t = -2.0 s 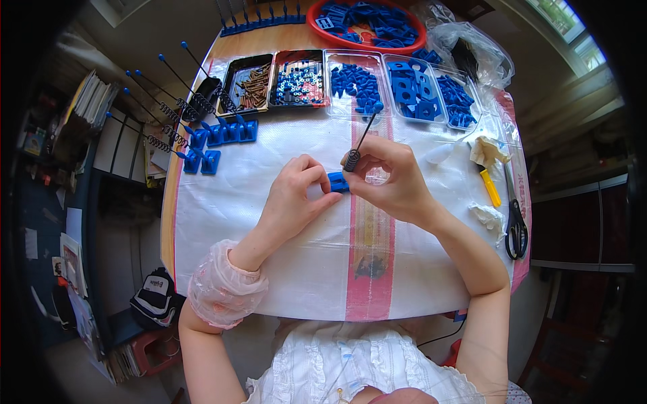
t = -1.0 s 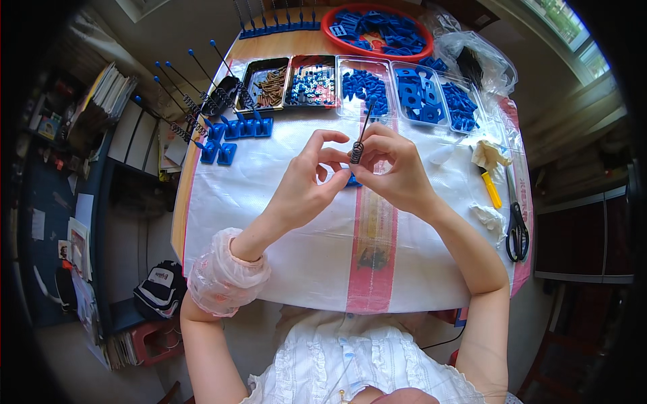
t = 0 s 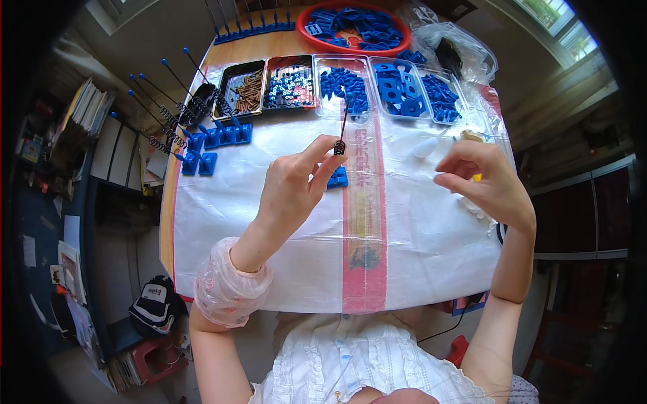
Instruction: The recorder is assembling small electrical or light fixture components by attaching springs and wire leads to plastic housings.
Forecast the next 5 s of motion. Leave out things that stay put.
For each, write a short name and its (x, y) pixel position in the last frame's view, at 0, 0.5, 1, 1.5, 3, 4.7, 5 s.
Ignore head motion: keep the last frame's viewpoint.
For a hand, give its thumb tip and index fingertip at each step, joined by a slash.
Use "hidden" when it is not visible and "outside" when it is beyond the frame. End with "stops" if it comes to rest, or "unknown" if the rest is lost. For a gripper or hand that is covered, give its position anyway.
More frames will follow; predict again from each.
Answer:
small white glue bottle: (425, 148) (427, 147) (454, 160) (464, 168) (425, 187) stops
right hand: (438, 177)/(440, 170) (421, 157)/(430, 145) (449, 168)/(448, 159) (465, 164)/(462, 164) (421, 187)/(424, 188) stops

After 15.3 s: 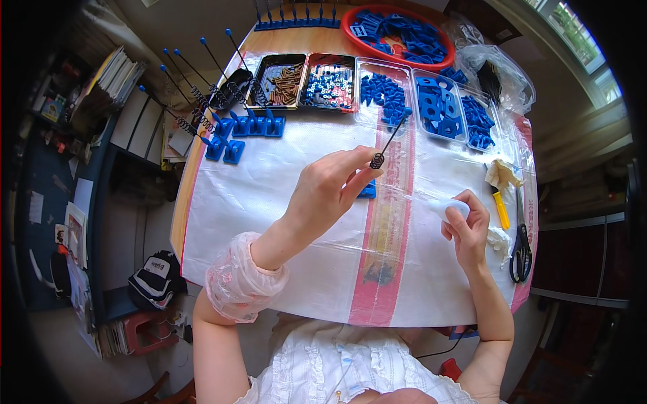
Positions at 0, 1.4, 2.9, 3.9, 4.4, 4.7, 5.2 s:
small white glue bottle: (452, 208) (496, 175) (418, 127) (419, 127) (424, 128) (444, 122) (474, 185)
right hand: (449, 207)/(450, 210) (502, 167)/(499, 170) (421, 114)/(417, 122) (420, 114)/(417, 121) (424, 113)/(423, 121) (444, 107)/(444, 117) (480, 175)/(474, 179)

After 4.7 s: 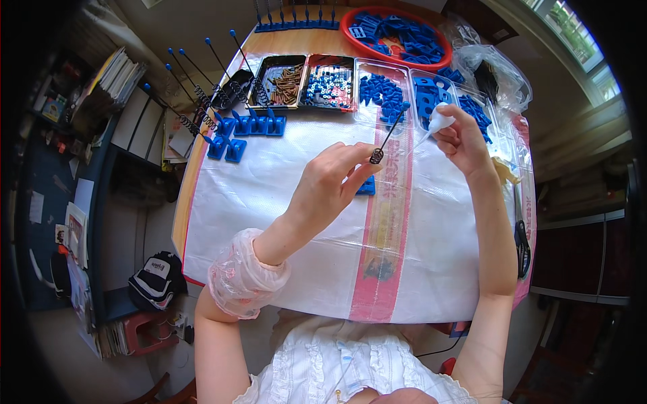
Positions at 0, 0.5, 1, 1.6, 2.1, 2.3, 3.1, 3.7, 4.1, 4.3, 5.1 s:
small white glue bottle: (441, 120) (471, 181) (447, 179) (441, 177) stops
right hand: (440, 105)/(441, 115) (477, 171)/(471, 176) (451, 170)/(444, 174) (445, 169)/(439, 173) stops

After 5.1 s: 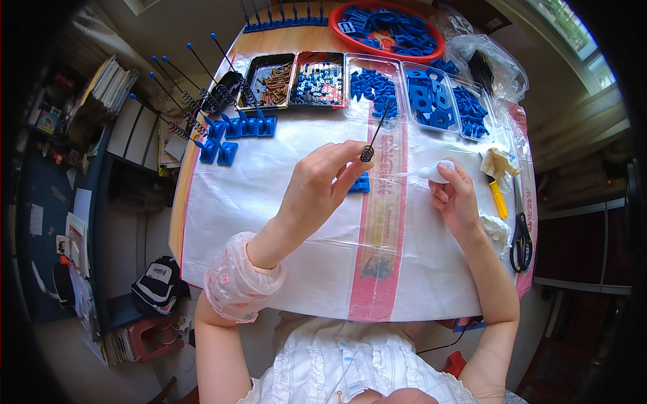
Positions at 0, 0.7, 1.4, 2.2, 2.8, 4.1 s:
small white glue bottle: (438, 172) (447, 167) (436, 141) (429, 144) (426, 143) (475, 164)
right hand: (442, 163)/(436, 166) (454, 160)/(452, 162) (439, 130)/(438, 136) (431, 132)/(432, 141) (430, 133)/(430, 139) (475, 169)/(474, 156)

